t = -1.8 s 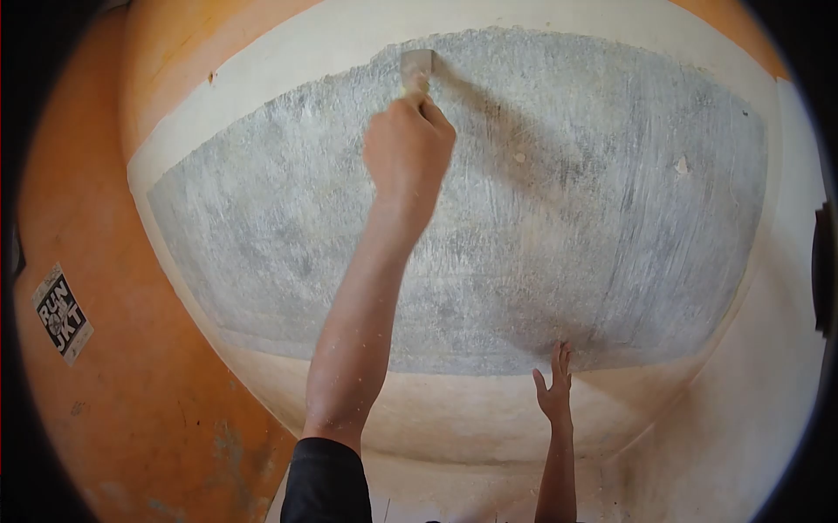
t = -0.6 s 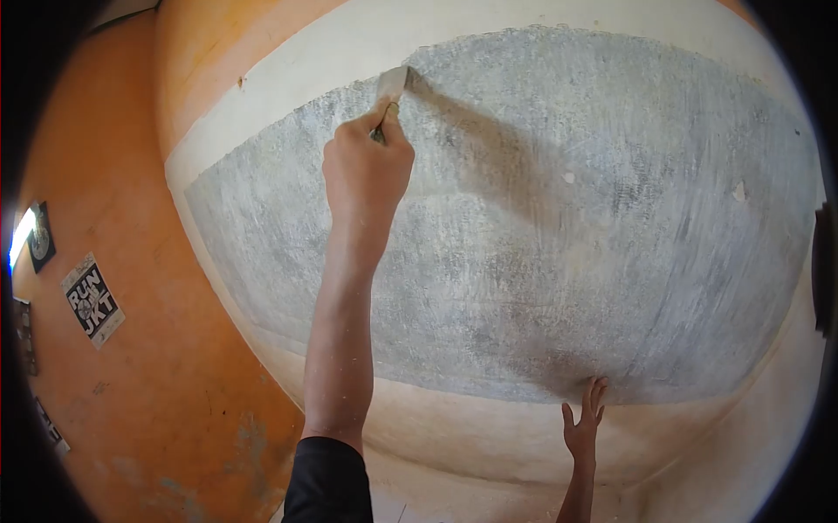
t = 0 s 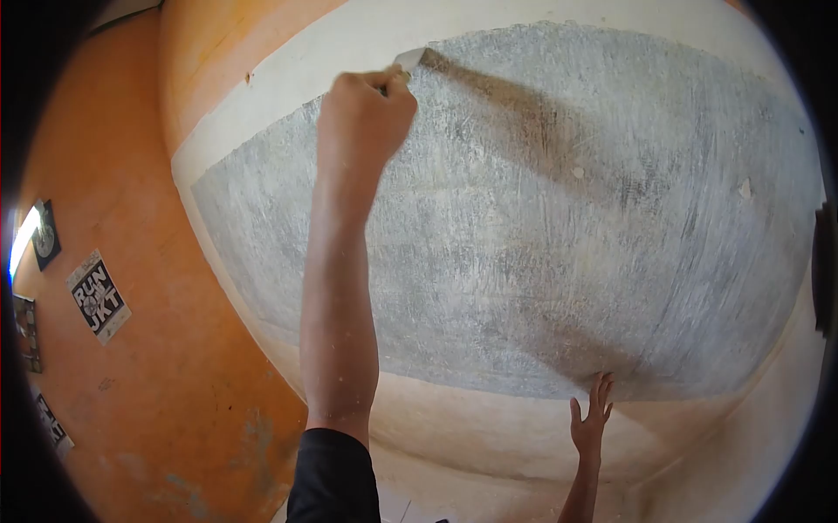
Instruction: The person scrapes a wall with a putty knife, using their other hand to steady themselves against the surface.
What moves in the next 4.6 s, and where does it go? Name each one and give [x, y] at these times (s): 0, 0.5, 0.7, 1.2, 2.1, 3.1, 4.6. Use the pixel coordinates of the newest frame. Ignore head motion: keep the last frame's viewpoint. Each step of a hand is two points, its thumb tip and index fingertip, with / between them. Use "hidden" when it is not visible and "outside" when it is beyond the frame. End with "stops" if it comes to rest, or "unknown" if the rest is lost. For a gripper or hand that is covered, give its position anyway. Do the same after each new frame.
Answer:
putty knife with green handle: [401, 69] [404, 87] [402, 94] [405, 86] [421, 74] [402, 97] [371, 198]
left hand: [404, 77]/[398, 76] [402, 104]/[395, 95] [402, 107]/[398, 99] [409, 98]/[403, 89] [428, 94]/[421, 88] [397, 104]/[394, 97] [371, 226]/[368, 199]

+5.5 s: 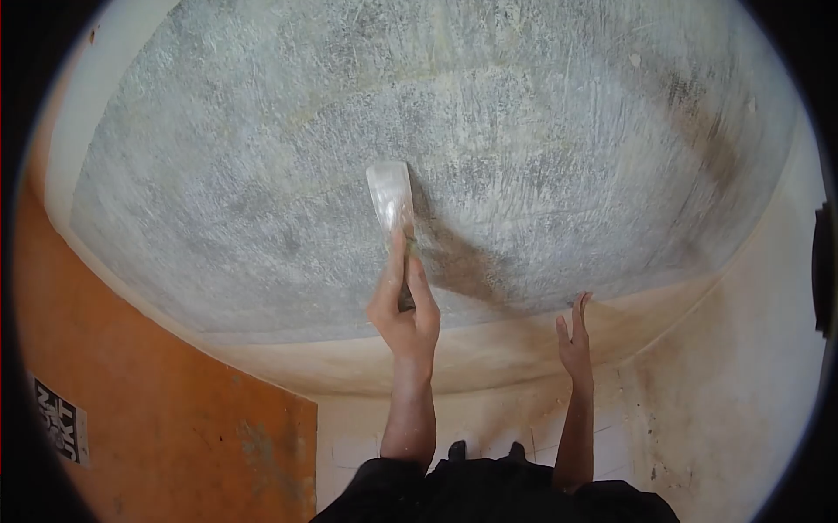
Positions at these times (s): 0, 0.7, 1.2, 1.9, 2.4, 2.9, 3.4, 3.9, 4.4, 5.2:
putty knife with green handle: [398, 225] [375, 289] [269, 199] [218, 66] outside outside outside outside outside outside
left hand: [412, 265]/[394, 235] [387, 319]/[375, 294] [282, 243]/[272, 208] [221, 100]/[234, 66] [251, 9]/[262, 0] outside outside outside outside outside

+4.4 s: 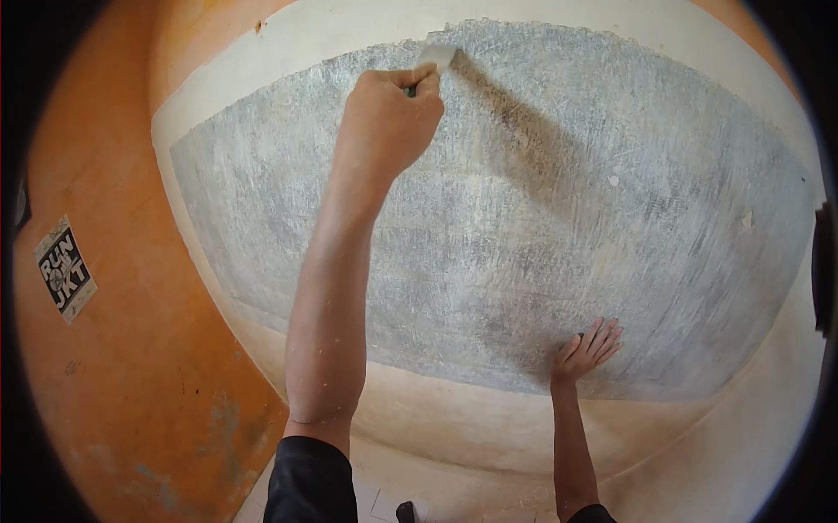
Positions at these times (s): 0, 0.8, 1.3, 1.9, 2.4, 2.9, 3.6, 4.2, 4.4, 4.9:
putty knife with green handle: [429, 68] [423, 63] [417, 55] [415, 59] [424, 51] [432, 47] [392, 79] [407, 70] stops
left hand: [443, 75]/[431, 71] [429, 76]/[425, 70] [416, 73]/[422, 62] [412, 82]/[420, 73] [438, 75]/[437, 62] [443, 78]/[450, 75] [389, 92]/[395, 84] [407, 80]/[407, 73] [393, 85]/[399, 79] [403, 86]/[408, 79]
right hand: [578, 334]/[600, 316] [579, 335]/[603, 318] [579, 292]/[596, 264] [534, 313]/[556, 292] stops

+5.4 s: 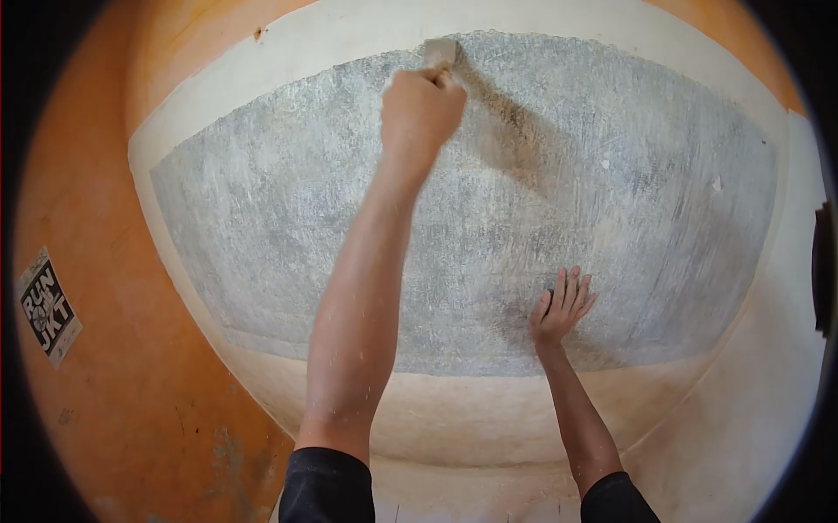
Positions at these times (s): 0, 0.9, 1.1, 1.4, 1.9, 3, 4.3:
putty knife with green handle: [440, 65] [444, 71] [447, 72] [456, 123] [421, 265] [350, 286] [334, 196]
left hand: [448, 87]/[443, 81] [453, 88]/[450, 82] [455, 88]/[455, 81] [465, 147]/[460, 126] [434, 301]/[424, 283] [354, 305]/[348, 289] [334, 221]/[337, 194]

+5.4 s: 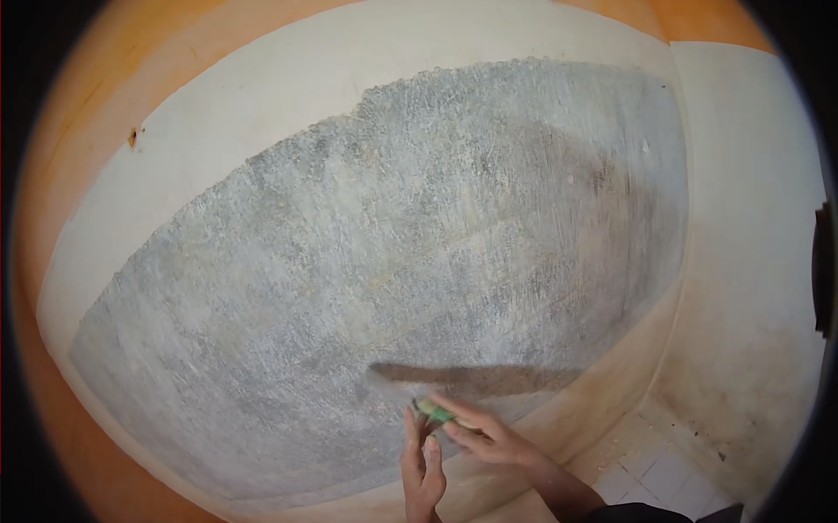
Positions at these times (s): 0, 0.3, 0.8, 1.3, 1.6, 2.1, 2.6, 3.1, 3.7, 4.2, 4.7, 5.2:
putty knife with green handle: [416, 399] [463, 288] [418, 121] [413, 106] [392, 128] [361, 149] [350, 168] [362, 140] [351, 150] [338, 153] [345, 140] [331, 174]
left hand: [427, 440]/[407, 410] [328, 466]/[323, 447] [317, 462]/[324, 452] [325, 467]/[310, 452] [342, 458]/[301, 448] [341, 463]/[304, 449] [296, 427]/[277, 400] [306, 421]/[293, 393] [307, 423]/[297, 395] stops
right hand: [444, 425]/[431, 390] [475, 347]/[474, 299] [439, 160]/[437, 122] [435, 139]/[430, 113] [410, 168]/[410, 148] [381, 190]/[375, 161] [368, 198]/[366, 170] [372, 170]/[378, 157] [369, 183]/[382, 181] [354, 188]/[362, 182] [353, 170]/[367, 167] [340, 202]/[356, 205]

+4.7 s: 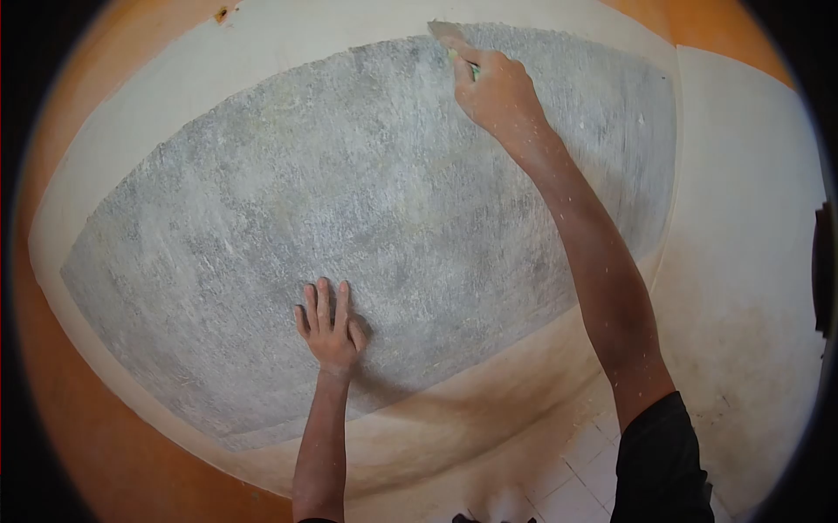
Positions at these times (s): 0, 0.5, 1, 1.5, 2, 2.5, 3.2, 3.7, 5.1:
putty knife with green handle: [456, 47] [445, 64] [443, 59] [440, 56] [438, 63] [440, 66] [424, 66] [415, 61] [411, 56]
right hand: [463, 66]/[461, 71] [453, 82]/[454, 92] [449, 74]/[444, 64] [449, 80]/[444, 71] [442, 78]/[439, 73] [444, 88]/[443, 83] [433, 94]/[430, 94] [423, 90]/[420, 87] [410, 76]/[415, 77]

